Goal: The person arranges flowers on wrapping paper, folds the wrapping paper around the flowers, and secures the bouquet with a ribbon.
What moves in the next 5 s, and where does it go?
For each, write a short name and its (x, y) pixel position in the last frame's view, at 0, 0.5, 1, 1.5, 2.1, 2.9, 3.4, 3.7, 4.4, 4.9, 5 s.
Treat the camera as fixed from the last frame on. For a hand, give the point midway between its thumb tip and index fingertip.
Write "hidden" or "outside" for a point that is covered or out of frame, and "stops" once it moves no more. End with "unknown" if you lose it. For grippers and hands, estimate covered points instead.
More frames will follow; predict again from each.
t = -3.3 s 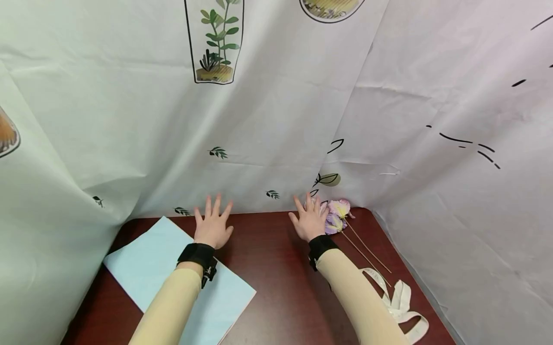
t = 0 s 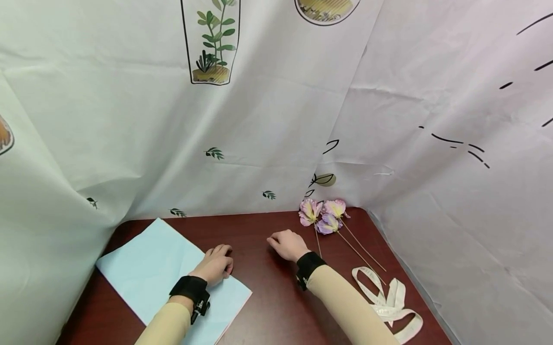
pink and blue wrapping paper: (171, 281) (184, 279) (191, 277) (193, 276) (203, 275) (226, 269) (241, 266) (244, 267) stops
left hand: (225, 277) (238, 269) (243, 265) (246, 262) (244, 252) (242, 263) (245, 268) (243, 271) (239, 276) stops
right hand: (269, 243) (263, 260) (261, 274) (262, 274) (271, 272) (287, 254) (295, 246) (299, 245) (275, 245) (278, 251) (279, 252)

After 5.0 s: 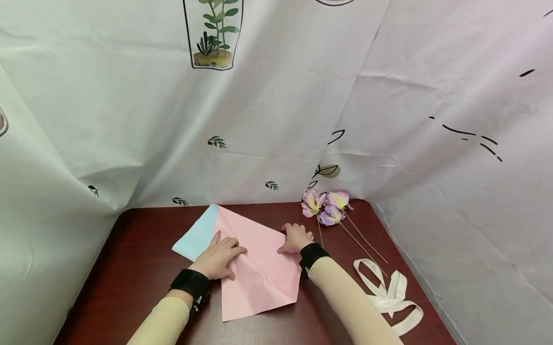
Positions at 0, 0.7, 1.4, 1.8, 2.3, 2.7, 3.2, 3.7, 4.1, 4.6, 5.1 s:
pink and blue wrapping paper: (245, 261) (245, 263) (247, 263) (247, 263) (250, 261) (248, 260) (245, 260) (239, 260) (234, 263) (231, 266) (235, 260)
left hand: (240, 268) (237, 270) (237, 272) (240, 265) (234, 269) (242, 266) (239, 271) (234, 270) (227, 271) (224, 274) (232, 258)
right hand: (281, 244) (287, 250) (289, 252) (291, 240) (297, 232) (301, 229) (299, 227) (283, 238) (269, 260) (269, 259) (272, 252)

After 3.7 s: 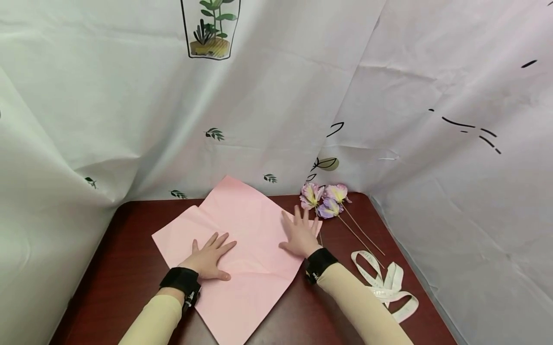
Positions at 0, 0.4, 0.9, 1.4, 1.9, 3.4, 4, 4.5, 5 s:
pink artificial flower: (315, 209) (315, 209) (315, 209) (315, 209) (315, 209) (315, 209) (315, 208) (303, 194) (252, 204)
left hand: (233, 263) (226, 264) (222, 267) (230, 251) (229, 250) (232, 257) unknown
right hand: (282, 231) (267, 253) (267, 252) (271, 245) unknown

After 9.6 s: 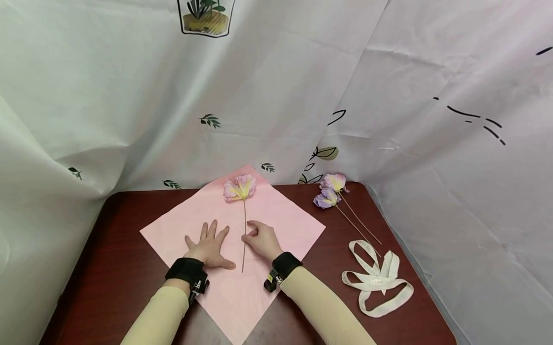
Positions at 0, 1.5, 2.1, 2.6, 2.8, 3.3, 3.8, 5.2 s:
pink artificial flower: (340, 194) (340, 194) (340, 194) (340, 194) (340, 194) (340, 194) (340, 193) (347, 185)
right hand: (245, 231) (319, 217) (368, 219) (369, 223) (368, 225) (364, 223) (364, 222) (368, 214)

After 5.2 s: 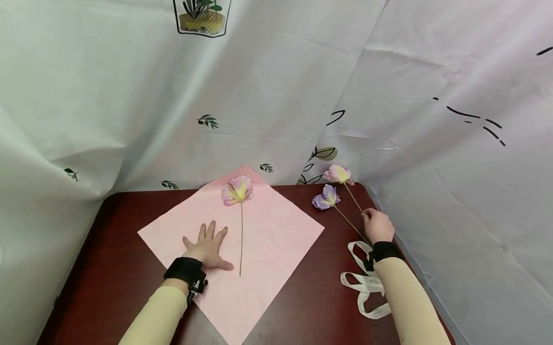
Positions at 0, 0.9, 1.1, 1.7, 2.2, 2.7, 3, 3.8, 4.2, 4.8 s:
pink artificial flower: (347, 186) (329, 171) (313, 178) (265, 194) (245, 200) (235, 197) (235, 197) (235, 200) (237, 201) (232, 203)
right hand: (367, 215) (324, 210) (307, 217) (264, 236) (242, 243) (232, 238) stops

